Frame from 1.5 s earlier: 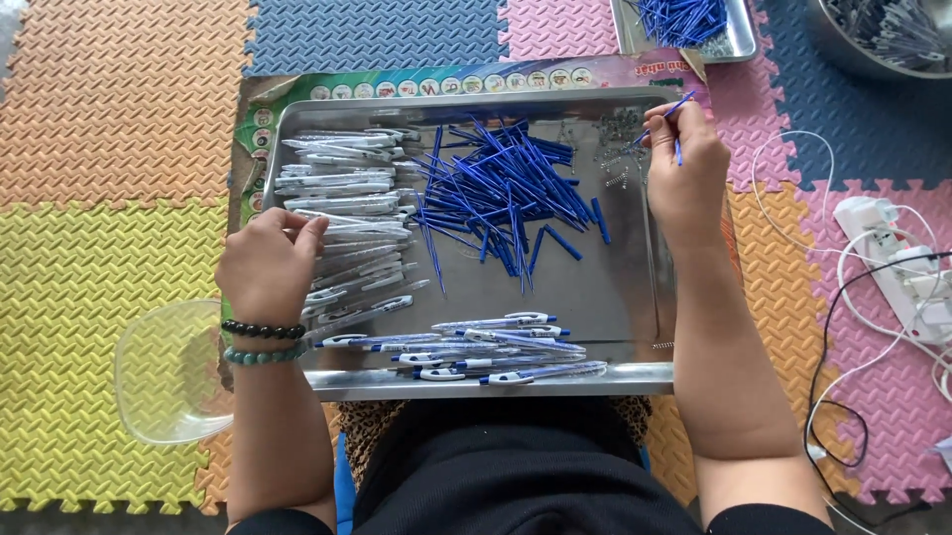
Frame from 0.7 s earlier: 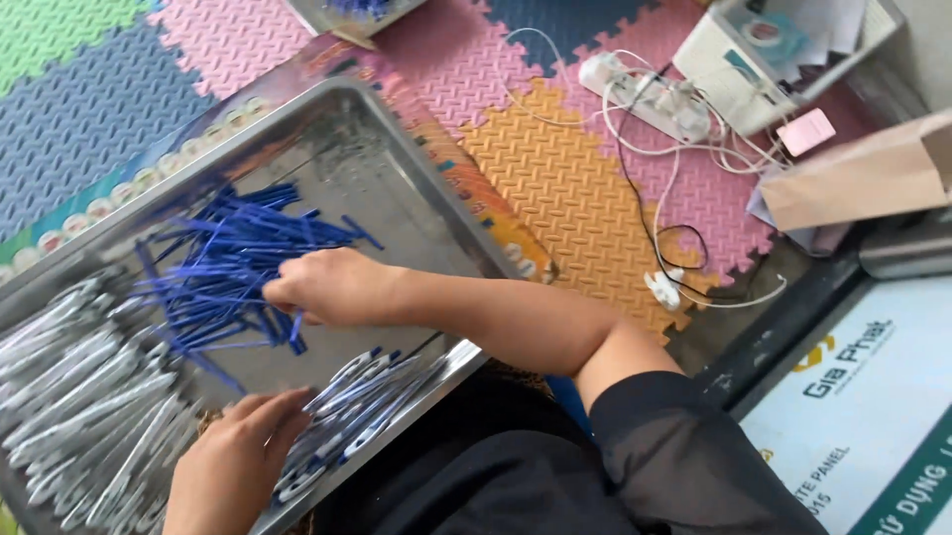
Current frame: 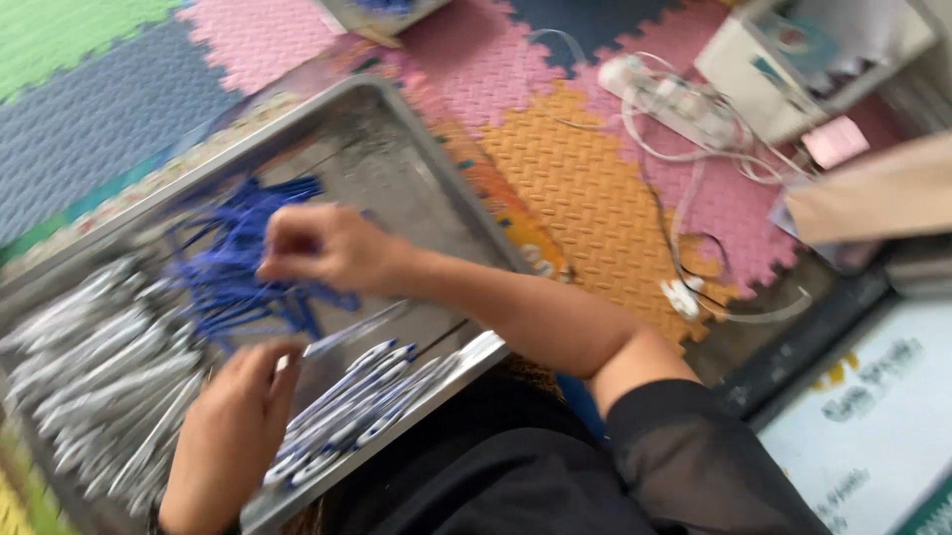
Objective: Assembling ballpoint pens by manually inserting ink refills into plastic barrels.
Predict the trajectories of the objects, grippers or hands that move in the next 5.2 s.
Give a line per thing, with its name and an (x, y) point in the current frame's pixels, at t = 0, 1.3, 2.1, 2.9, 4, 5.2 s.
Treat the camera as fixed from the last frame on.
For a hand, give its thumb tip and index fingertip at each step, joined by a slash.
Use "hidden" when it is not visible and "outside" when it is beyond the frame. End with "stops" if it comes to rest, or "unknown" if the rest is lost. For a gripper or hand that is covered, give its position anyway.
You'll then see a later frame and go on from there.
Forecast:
white and clear pen barrel: (345, 333) (271, 345) (277, 344) (309, 347) (310, 368) (267, 392)
blue ink refill: hidden (299, 284) (318, 329) (322, 236) hidden hidden
left hand: (294, 376)/(294, 352) (285, 348)/(239, 299) (286, 343)/(247, 300) (316, 363)/(301, 315) (273, 351)/(282, 312) (246, 358)/(264, 329)
right hand: (267, 276)/(277, 266) (266, 342)/(265, 327) (271, 348)/(258, 350) (281, 288)/(292, 289) (277, 285)/(294, 320) (289, 262)/(284, 282)

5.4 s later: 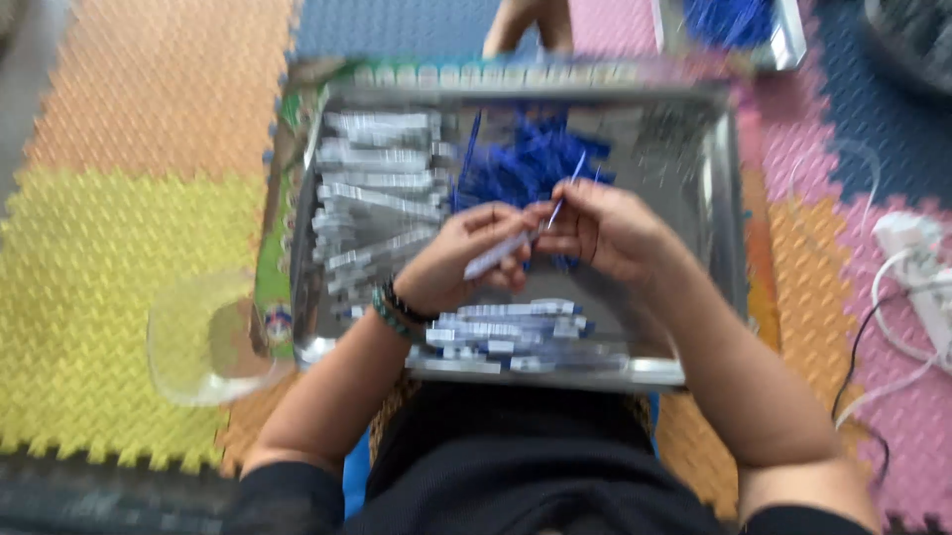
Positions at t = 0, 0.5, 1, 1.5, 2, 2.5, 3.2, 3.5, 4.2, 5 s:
white and clear pen barrel: (498, 256) (456, 225) hidden hidden hidden hidden hidden hidden hidden hidden
white and clear pen barrel: (521, 309) (521, 309) (521, 309) (533, 304) (531, 218) (528, 219) (524, 218) (532, 227) (543, 248) (528, 263)
blue ink refill: (567, 190) (706, 116) (687, 111) (635, 131) (612, 179) (596, 195) (562, 246) (619, 181) (631, 175) hidden
left hand: (510, 220)/(525, 220) (423, 203)/(424, 191) (498, 278)/(489, 278) (528, 308)/(538, 292) (539, 237)/(536, 191) (536, 237)/(528, 189) (529, 231)/(518, 190) (535, 239)/(533, 195) (540, 271)/(551, 225) (534, 256)/(545, 204)
right hand: (576, 183)/(564, 194) (679, 136)/(676, 143) (665, 135)/(670, 142) (597, 172)/(598, 166) (556, 200)/(569, 193) (539, 213)/(553, 205) (528, 220)/(524, 221) (567, 195)/(566, 184) (572, 175)/(565, 181) (571, 189)/(575, 177)

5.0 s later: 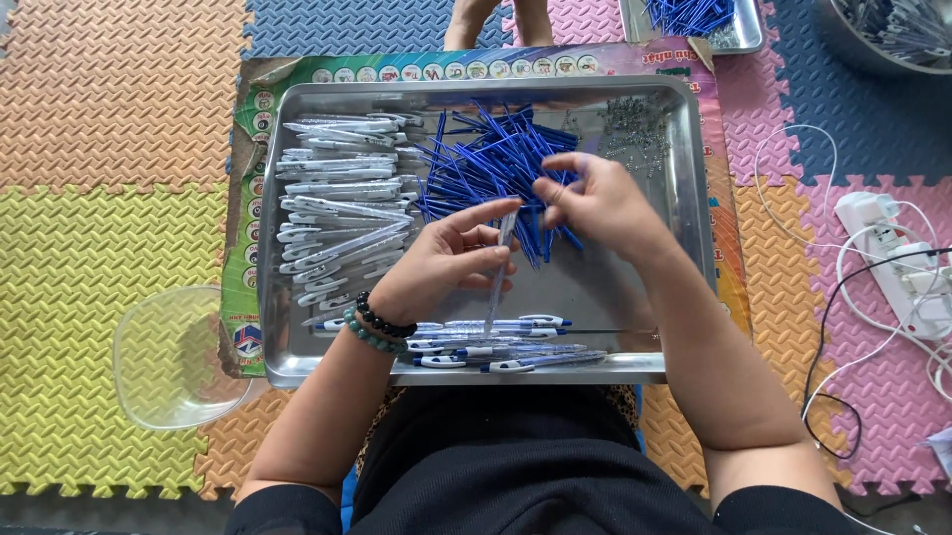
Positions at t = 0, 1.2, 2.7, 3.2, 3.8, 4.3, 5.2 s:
white and clear pen barrel: (500, 260) (460, 204) hidden hidden hidden hidden hidden
white and clear pen barrel: (509, 322) (509, 322) (509, 322) (519, 320) (497, 233) (489, 216) (493, 217)
blue ink refill: hidden hidden (698, 107) (690, 86) (616, 146) (562, 187) (549, 201)
left hand: (505, 253)/(514, 199) (460, 205)/(477, 186) (347, 214)/(352, 189) (507, 312)/(514, 308) (504, 220)/(509, 182) (485, 211)/(488, 174) (487, 215)/(484, 172)
right hand: (538, 182)/(542, 170) (521, 189)/(502, 212) (686, 102)/(694, 113) (659, 116)/(654, 107) (555, 164)/(569, 158) (500, 208)/(514, 194) (496, 208)/(507, 201)

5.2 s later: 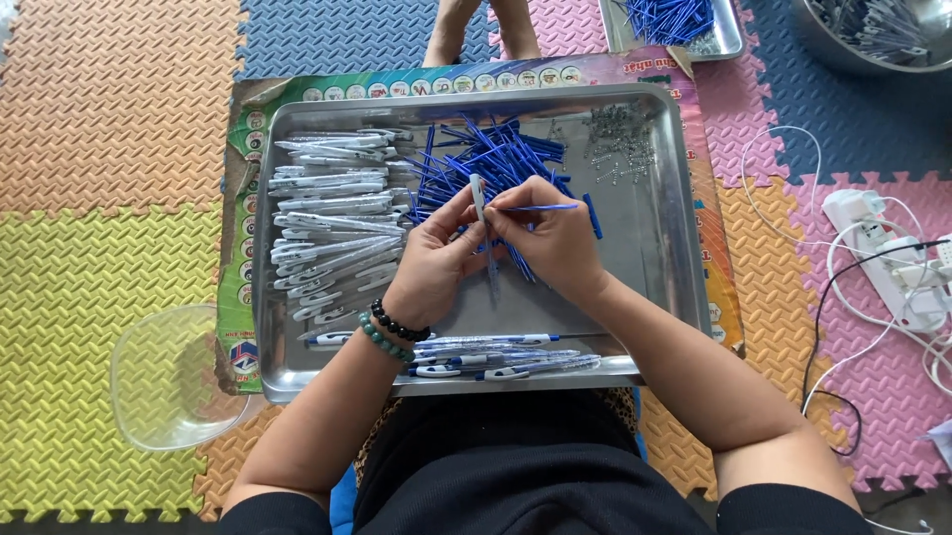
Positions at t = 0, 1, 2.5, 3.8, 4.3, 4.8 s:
white and clear pen barrel: (483, 226) (503, 258) (430, 251) (359, 224) stops
white and clear pen barrel: hidden (493, 343) (493, 343) (508, 333) (486, 238) (487, 234)
blue ink refill: (538, 208) (623, 134) hidden hidden hidden hidden
blue ink refill: hidden hidden (604, 135) (636, 112) (561, 170) (544, 199)
left hand: (479, 223)/(474, 181) (500, 259)/(517, 224) (413, 199)/(413, 181) (531, 331)/(544, 323) (479, 223)/(486, 193) (475, 221)/(481, 190)
right hand: (487, 216)/(497, 209) (589, 122)/(580, 129) (590, 136)/(579, 144) (611, 123)/(599, 135) (514, 198)/(519, 190) (493, 225)/(500, 212)

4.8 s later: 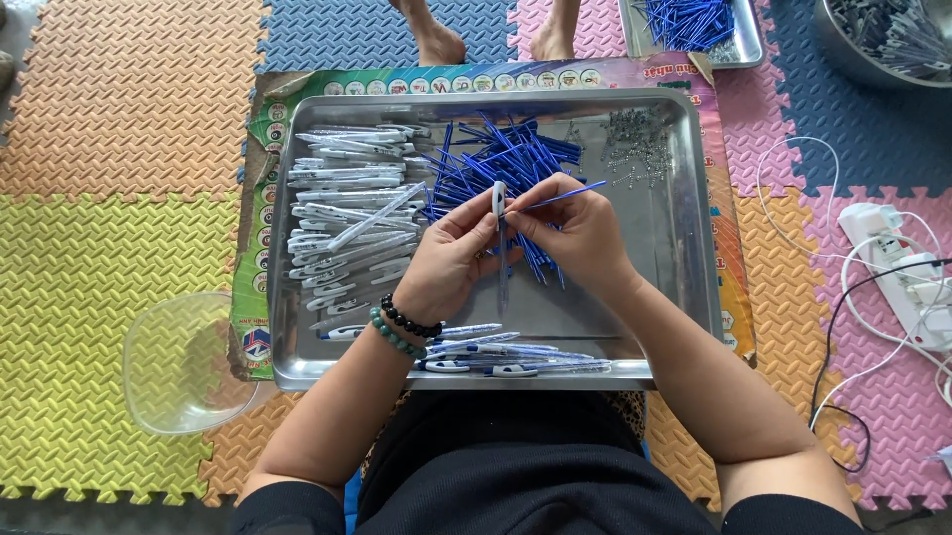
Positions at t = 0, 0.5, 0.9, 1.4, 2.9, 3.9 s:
white and clear pen barrel: (501, 230) (500, 234) (509, 236) (510, 250) (484, 266) (374, 225)
blue ink refill: (561, 198) (549, 223) (590, 175) (613, 168) (584, 182) (706, 115)
blue ink refill: hidden hidden hidden hidden (535, 195) (683, 89)
short blue pen plunger: hidden hidden hidden (542, 194) (613, 306) (613, 306)
left hand: (489, 218)/(497, 187) (491, 217)/(495, 189) (502, 222)/(510, 194) (509, 239)/(524, 210) (490, 224)/(506, 210) (374, 244)/(390, 228)
right hand: (508, 222)/(516, 209) (508, 225)/(511, 221) (540, 186)/(532, 175) (556, 166)/(547, 172) (562, 163)/(531, 182) (660, 99)/(650, 116)

